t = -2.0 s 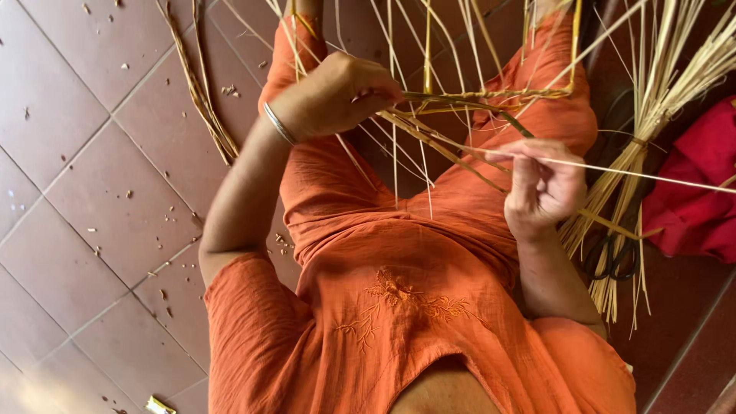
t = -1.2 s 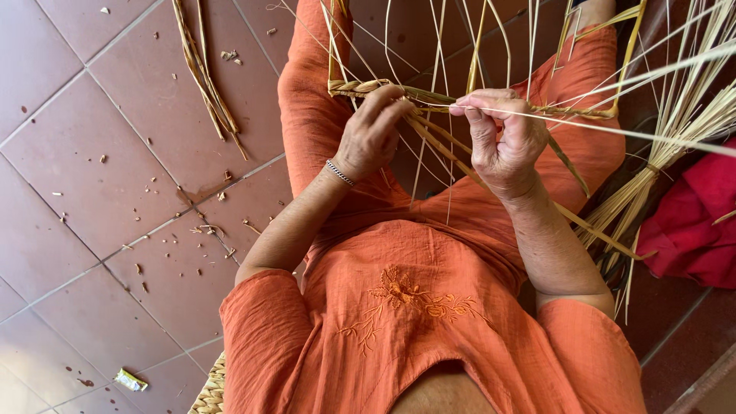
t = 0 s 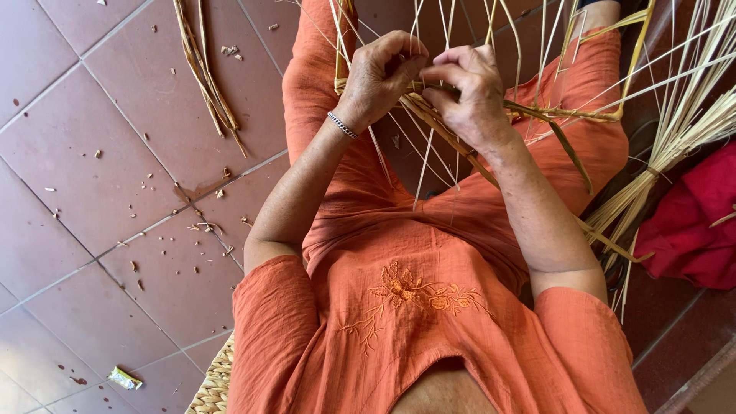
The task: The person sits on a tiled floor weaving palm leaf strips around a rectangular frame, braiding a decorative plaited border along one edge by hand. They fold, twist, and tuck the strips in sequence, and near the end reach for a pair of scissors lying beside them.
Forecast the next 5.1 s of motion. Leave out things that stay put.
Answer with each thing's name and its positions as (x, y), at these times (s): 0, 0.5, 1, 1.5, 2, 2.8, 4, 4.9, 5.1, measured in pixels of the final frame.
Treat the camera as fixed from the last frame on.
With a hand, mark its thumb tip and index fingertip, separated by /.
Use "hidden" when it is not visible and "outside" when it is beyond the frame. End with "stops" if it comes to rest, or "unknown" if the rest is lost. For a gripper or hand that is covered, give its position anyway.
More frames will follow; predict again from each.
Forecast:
thin pale splint: (598, 94) (588, 97) (565, 102) (544, 112) (545, 109) (565, 101) hidden hidden hidden
left hand: (424, 60)/(423, 52) (410, 77)/(414, 77) (417, 71)/(415, 65) (414, 71)/(405, 78) (417, 74)/(410, 76) (403, 70)/(409, 70) (414, 76)/(417, 78) (430, 102)/(435, 95) (431, 81)/(419, 85)
right hand: (425, 93)/(428, 79) (451, 126)/(448, 127) (439, 151)/(437, 125) (411, 140)/(409, 135) (413, 143)/(414, 140) (398, 157)/(398, 157) (434, 134)/(433, 139) (472, 98)/(478, 94) (459, 106)/(466, 106)

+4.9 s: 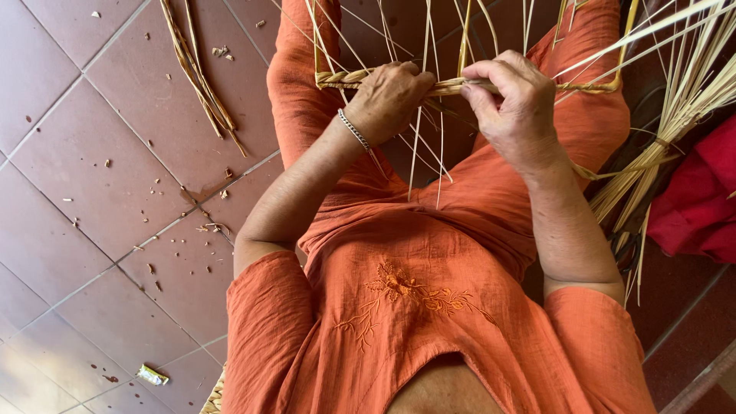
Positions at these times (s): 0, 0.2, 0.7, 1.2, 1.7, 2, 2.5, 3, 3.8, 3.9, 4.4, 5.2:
left hand: (422, 87)/(427, 79) (423, 65)/(411, 70) (412, 76)/(414, 37) (415, 65)/(391, 37) (415, 59)/(418, 56) (424, 66)/(419, 67) (429, 66)/(419, 69) (430, 68)/(416, 66) (423, 68)/(412, 58) (420, 64)/(413, 58) (420, 73)/(420, 70) (418, 57)/(422, 51)
right hand: (460, 79)/(467, 74) (447, 88)/(454, 88) (437, 49)/(436, 33) (451, 39)/(444, 47) (433, 55)/(426, 32) (432, 47)/(442, 17) (472, 13)/outside outside (429, 45)/(443, 6) (435, 45)/(443, 10) (461, 72)/(448, 95) (587, 206)/(571, 214)

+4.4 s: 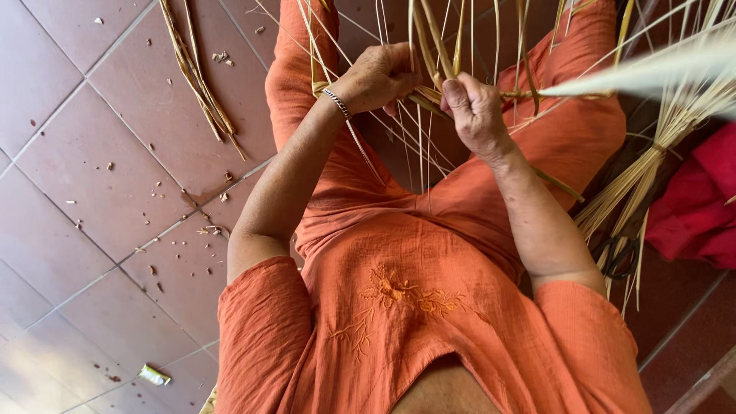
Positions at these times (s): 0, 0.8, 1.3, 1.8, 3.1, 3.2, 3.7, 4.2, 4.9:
long tan dried stalk: (195, 60) (195, 60) (195, 60) (195, 60) (195, 60) (195, 60) (195, 60) (199, 107) (247, 95)
left hand: (417, 78)/(417, 75) (416, 63)/(419, 56) (420, 61)/(405, 42) (424, 95)/(433, 89) (440, 66)/(438, 58) (451, 55)/(447, 52) (264, 63)/(263, 54) (269, 133)/(251, 118) (383, 186)/(381, 169)
right hand: (457, 78)/(445, 100) (584, 211)/(568, 218) (557, 205)/(557, 206) (519, 129)/(492, 144) (457, 91)/(461, 92) (463, 92)/(465, 94) (575, 125)/(579, 108) (723, 165)/outside (397, 165)/(392, 148)

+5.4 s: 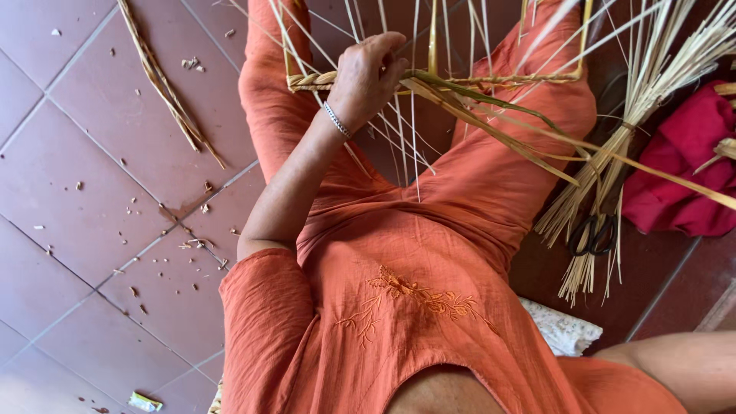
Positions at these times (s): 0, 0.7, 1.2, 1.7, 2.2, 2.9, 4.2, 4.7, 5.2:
long tan dried stalk: (609, 155) (385, 14) (339, 52) (428, 71) (318, 51) (438, 48) (478, 11) (482, 39) (482, 99)
left hand: (402, 61)/(401, 44) (400, 79)/(397, 71) (404, 84)/(398, 68) (406, 65)/(411, 18) (414, 93)/(428, 86) (408, 45)/(400, 39) (421, 75)/(415, 47) (413, 91)/(414, 83) (388, 94)/(396, 76)

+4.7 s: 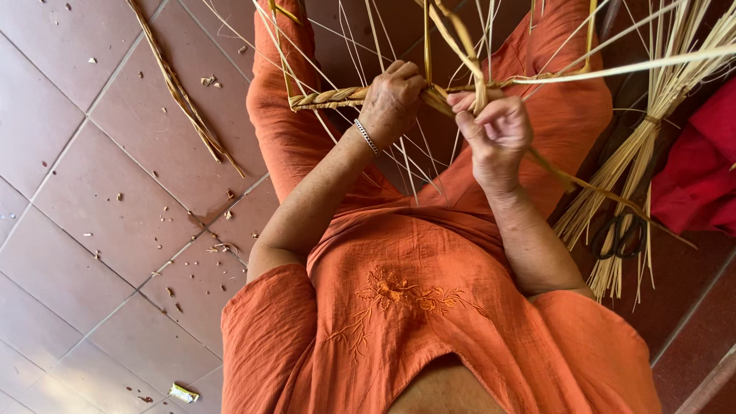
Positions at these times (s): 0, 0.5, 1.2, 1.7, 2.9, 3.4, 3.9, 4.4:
long tan dried stalk: (466, 48) (474, 105) (568, 131) (597, 123) (597, 118) (600, 122) (598, 122) (603, 117)
left hand: (421, 93)/(422, 85) (393, 99)/(399, 82) (357, 97)/(366, 88) (451, 64)/(446, 62) (427, 77)/(439, 60) (436, 83)/(443, 56) (444, 93)/(440, 68) (430, 79)/(443, 40)
right hand: (459, 113)/(476, 116) (515, 133)/(498, 123) (707, 163)/(680, 169) (579, 143)/(576, 155) (470, 135)/(481, 115) (482, 49)/(479, 44) (442, 70)/(452, 61) (516, 28)/(533, 37)

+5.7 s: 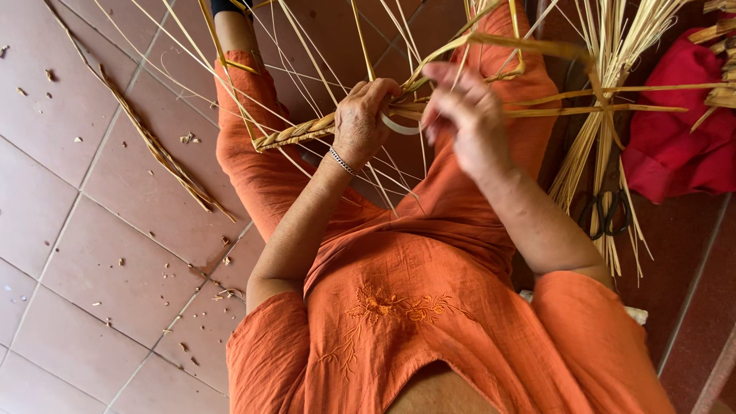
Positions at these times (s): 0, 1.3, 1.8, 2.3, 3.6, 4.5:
long tan dried stalk: (563, 106) (575, 102) (551, 104) (555, 105) (558, 107) (457, 87)
left hand: (387, 99)/(396, 91) (398, 93)/(400, 90) (391, 88)/(384, 83) (389, 81)/(382, 66) (411, 85)/(406, 77) (409, 106)/(413, 79)
right hand: (436, 96)/(426, 83) (474, 80)/(463, 72) (416, 93)/(435, 88) (443, 112)/(463, 119) (433, 99)/(441, 93) (457, 86)/(466, 88)

